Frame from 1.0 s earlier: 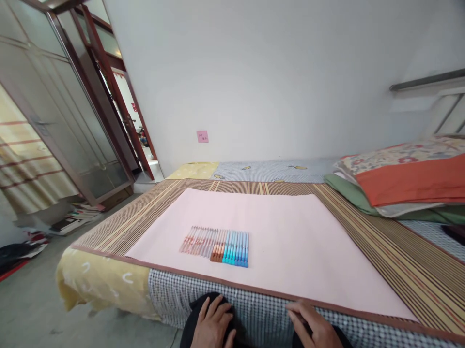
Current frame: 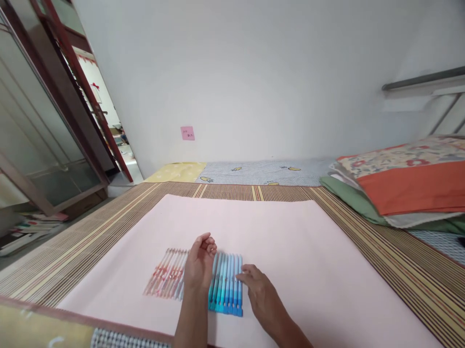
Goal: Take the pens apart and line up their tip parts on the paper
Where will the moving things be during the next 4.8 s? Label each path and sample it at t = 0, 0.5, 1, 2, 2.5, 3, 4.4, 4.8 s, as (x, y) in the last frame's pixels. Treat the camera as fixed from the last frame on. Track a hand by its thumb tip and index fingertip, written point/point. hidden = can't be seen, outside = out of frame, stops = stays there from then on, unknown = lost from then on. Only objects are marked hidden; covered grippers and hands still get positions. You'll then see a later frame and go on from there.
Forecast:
light blue pen front barrel: (240, 266) (245, 268) (252, 269) (263, 261) (255, 260) (264, 264) (268, 261) (268, 260)
blue pen rear barrel with ornament: (240, 299) (244, 301) (250, 301) (275, 279) (285, 257) (289, 252) (294, 251) (296, 251)
left hand: (202, 237)/(207, 236) (202, 231)/(207, 231) (208, 232)/(212, 232) (223, 233)/(227, 235) (252, 262)/(254, 262) (264, 269)/(261, 273) (267, 257)/(266, 262) (263, 251)/(266, 272)
right hand: (252, 285)/(234, 280) (248, 279)/(247, 284) (261, 284)/(243, 277) (274, 280)/(268, 273) (282, 256)/(278, 254) (277, 253)/(271, 256) (281, 250)/(275, 253) (284, 250)/(277, 251)

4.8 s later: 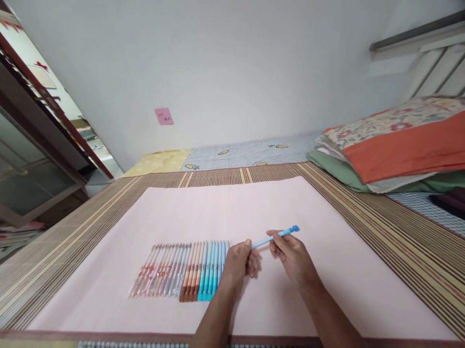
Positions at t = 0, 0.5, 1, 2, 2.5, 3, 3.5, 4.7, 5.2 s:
light blue pen front barrel: (259, 244) (263, 244) (249, 231) (261, 238) (259, 238) (259, 239) (258, 241) (276, 204) (277, 205)
blue pen rear barrel with ornament: (286, 232) (290, 227) (275, 238) (251, 258) (252, 258) (252, 258) (254, 259) (258, 262) (258, 263)
white pen refill: hidden (277, 234) (257, 220) (274, 230) (294, 227) (293, 239) hidden hidden hidden
left hand: (252, 237)/(257, 256) (258, 242)/(257, 254) (246, 235)/(249, 241) (254, 240)/(255, 251) (253, 242)/(253, 249) (252, 241)/(252, 250) (252, 242)/(255, 247) (253, 243)/(261, 248) (254, 244)/(262, 249)
right hand: (274, 233)/(267, 234) (280, 229)/(279, 227) (269, 234)/(267, 238) (275, 229)/(272, 226) (309, 220)/(304, 220) (279, 234)/(272, 228) (276, 237)/(274, 244) (283, 203)/(282, 206) unknown

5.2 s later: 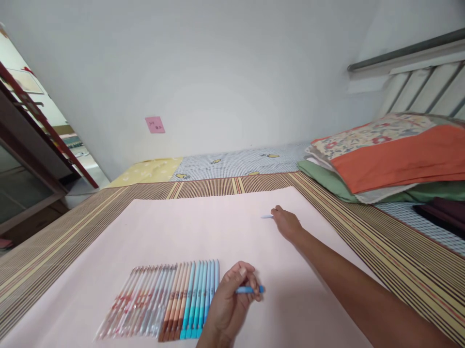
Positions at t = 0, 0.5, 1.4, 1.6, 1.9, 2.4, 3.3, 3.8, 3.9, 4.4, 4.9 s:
blue pen rear barrel with ornament: (250, 290) (250, 289) (249, 290) (249, 290) (250, 290) (250, 290) (241, 286) (259, 248) (268, 234) (272, 225) (270, 221)
white pen refill: hidden (289, 210) (273, 222) (272, 221) (272, 221) (269, 221) stops
left hand: (245, 267)/(253, 272) (245, 266)/(253, 271) (245, 267)/(253, 273) (245, 266)/(253, 272) (245, 267)/(254, 273) (245, 268)/(253, 273) (237, 259)/(244, 261) (232, 255)/(244, 260) (232, 256)/(244, 260) (235, 258)/(247, 262) (237, 258)/(249, 263)

